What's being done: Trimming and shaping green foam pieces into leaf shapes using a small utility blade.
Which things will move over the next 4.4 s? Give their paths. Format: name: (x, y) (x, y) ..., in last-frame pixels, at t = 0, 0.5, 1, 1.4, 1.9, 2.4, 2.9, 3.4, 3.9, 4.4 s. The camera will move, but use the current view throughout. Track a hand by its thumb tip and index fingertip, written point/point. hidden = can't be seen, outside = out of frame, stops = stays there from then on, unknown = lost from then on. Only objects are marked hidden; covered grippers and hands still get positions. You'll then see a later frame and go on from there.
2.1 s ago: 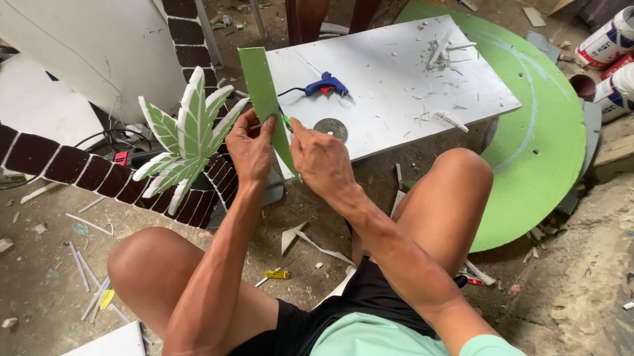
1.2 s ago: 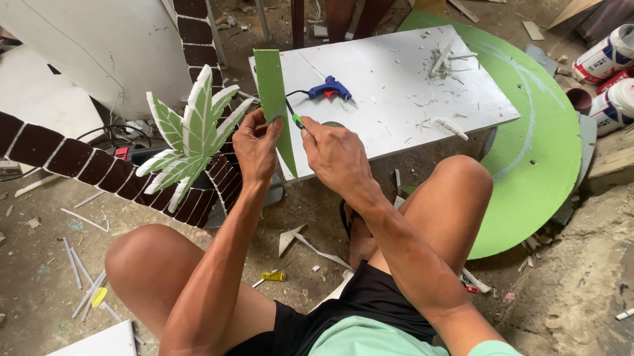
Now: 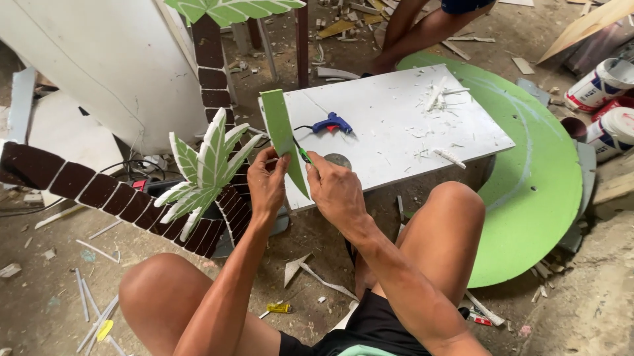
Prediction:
green foam leaf piece: (281, 133) (284, 136) (284, 135) (282, 133) (286, 125) (285, 125) (290, 119) (291, 109) (281, 105) (278, 100)
green-handled utility knife: (303, 154) (302, 154) (299, 150) (298, 159) (308, 159) (303, 165) (305, 180) (305, 166) (303, 175) (307, 189)
left hand: (289, 155)/(283, 149) (287, 154)/(284, 148) (287, 153)/(284, 148) (286, 152)/(284, 148) (297, 160)/(291, 155) (290, 155)/(285, 151) (290, 150)/(286, 145) (298, 164)/(293, 156) (293, 158)/(287, 152) (293, 154)/(288, 148)
right hand: (311, 165)/(309, 155) (308, 163)/(308, 153) (308, 160)/(307, 152) (305, 169)/(306, 159) (314, 172)/(313, 158) (310, 176)/(309, 165) (312, 196)/(310, 181) (312, 178)/(308, 165) (308, 186)/(306, 173) (312, 204)/(309, 189)

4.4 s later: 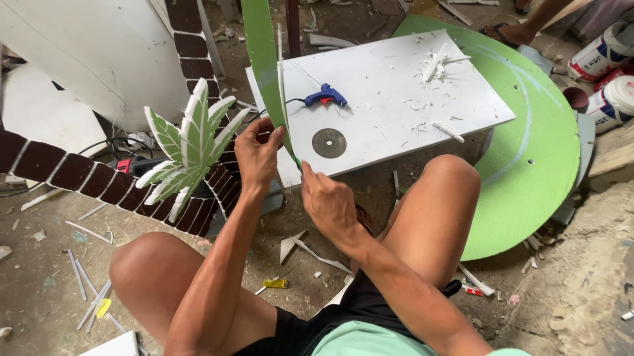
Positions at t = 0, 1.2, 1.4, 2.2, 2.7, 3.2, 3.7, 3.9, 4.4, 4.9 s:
green foam leaf piece: (265, 67) (362, 106) (315, 91) (286, 106) (285, 107) (282, 111) (254, 114) (249, 129) (254, 135) (264, 134)
green-handled utility knife: (299, 164) (409, 117) (369, 142) (328, 146) (332, 146) (329, 148) (328, 153) (327, 150) (317, 151) (309, 147)
left hand: (282, 127)/(277, 121) (255, 124)/(251, 108) (310, 150)/(295, 132) (306, 149)/(305, 144) (305, 148)/(299, 140) (310, 148)/(297, 128) (306, 150)/(288, 126) (298, 145)/(287, 129) stops
right hand: (304, 179)/(301, 164) (391, 120)/(396, 126) (353, 144)/(355, 147) (306, 160)/(311, 150) (317, 158)/(319, 151) (318, 159)/(315, 152) (314, 152)/(312, 148) (312, 156)/(313, 149) (318, 158)/(317, 158) (310, 155)/(309, 160)

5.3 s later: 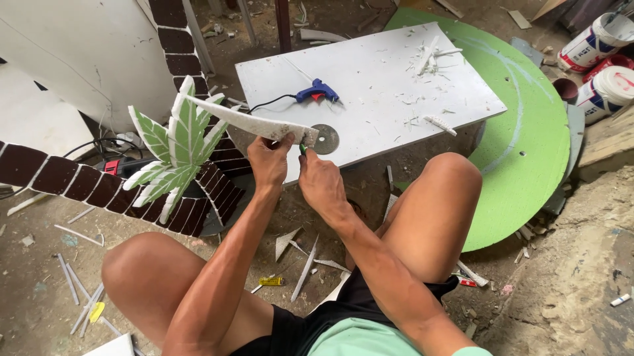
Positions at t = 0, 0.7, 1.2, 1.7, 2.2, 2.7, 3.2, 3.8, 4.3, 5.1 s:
green foam leaf piece: (258, 126) (308, 116) (291, 147) (283, 147) (277, 145) (274, 125) (271, 112) (275, 146) stops
green-handled utility knife: (302, 149) (329, 125) (313, 143) (292, 104) (280, 102) (283, 116) (284, 120) (288, 116) (281, 120) (279, 119)
left hand: (290, 137)/(278, 125) (316, 168)/(290, 133) (285, 127)/(283, 116) (279, 125)/(276, 118) (273, 125)/(270, 116) (273, 124)/(271, 116) (272, 120)/(268, 114) (265, 123)/(265, 112) stops
right hand: (301, 157)/(303, 165) (311, 130)/(315, 133) (298, 153)/(302, 152) (301, 118)/(295, 105) (288, 117)/(285, 98) (292, 131)/(289, 117) (294, 132)/(292, 120) (295, 130)/(294, 116) (288, 131)/(285, 117) (287, 134)/(284, 120)

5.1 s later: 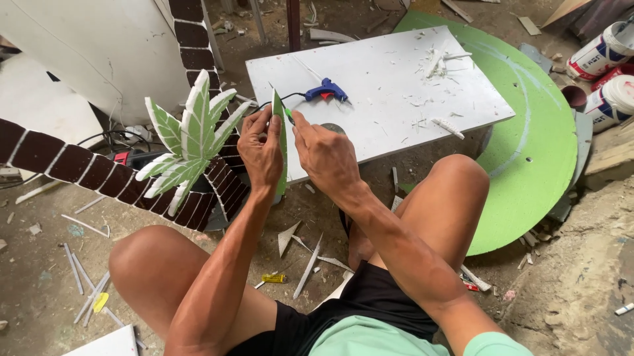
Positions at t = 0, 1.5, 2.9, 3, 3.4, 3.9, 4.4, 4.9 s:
green foam leaf piece: (281, 136) (294, 129) (275, 125) (275, 123) (279, 128) (275, 126) (280, 127) (282, 132)
green-handled utility knife: (288, 113) (320, 134) (279, 104) (280, 103) (285, 110) (294, 115) (293, 110) (298, 106)
left hand: (277, 117)/(273, 104) (292, 129)/(286, 120) (268, 113)/(264, 95) (269, 113)/(265, 96) (269, 112)/(267, 99) (266, 113)/(266, 101) (273, 112)/(272, 98) (273, 116)/(272, 105)
right hand: (296, 128)/(294, 113) (305, 144)/(314, 141) (291, 117)/(283, 102) (291, 114)/(284, 101) (297, 118)/(290, 108) (308, 121)/(297, 115) (303, 117)/(296, 107) (307, 116)/(296, 108)

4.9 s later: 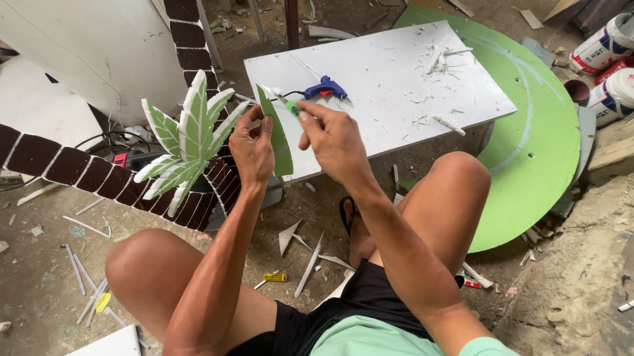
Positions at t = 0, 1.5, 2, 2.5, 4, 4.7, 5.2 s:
green foam leaf piece: (277, 133) (278, 132) (277, 132) (282, 124) (276, 116) stops
green-handled utility knife: (292, 108) (295, 125) (290, 122) (308, 130) (290, 124) (298, 132) (323, 107)
left hand: (267, 118)/(267, 107) (268, 113)/(264, 106) (268, 115)/(262, 107) (285, 119)/(273, 113) (280, 125)/(271, 112) stops
right hand: (302, 118)/(290, 110) (306, 133)/(300, 122) (304, 127)/(295, 122) (293, 137)/(308, 121) (296, 126)/(293, 118) (308, 138)/(303, 132) (330, 119)/(329, 110)

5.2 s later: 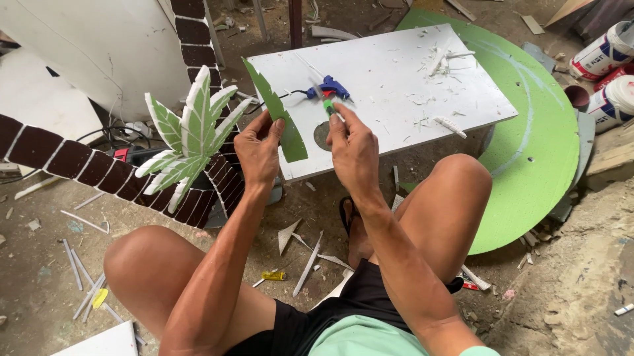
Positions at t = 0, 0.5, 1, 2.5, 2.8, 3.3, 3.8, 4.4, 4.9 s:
green foam leaf piece: (280, 113) (273, 111) (271, 109) (278, 116) (283, 117) (271, 101) (256, 98) (265, 97) (257, 91)
green-handled utility knife: (328, 106) (305, 141) (314, 147) (316, 115) (311, 119) (316, 127) (307, 134) (308, 136) (325, 128)
left hand: (282, 119)/(272, 107) (277, 116)/(269, 107) (273, 115)/(268, 106) (280, 120)/(273, 115) (285, 121)/(278, 115) (294, 129)/(286, 119) (279, 123)/(271, 113) (285, 124)/(277, 114) (281, 121)/(274, 109)
right hand: (335, 118)/(334, 109) (311, 149)/(307, 139) (329, 152)/(323, 145) (300, 123)/(316, 98) (295, 128)/(316, 101) (305, 133)/(322, 115) (310, 144)/(310, 134) (313, 141)/(310, 134) (334, 134)/(333, 127)

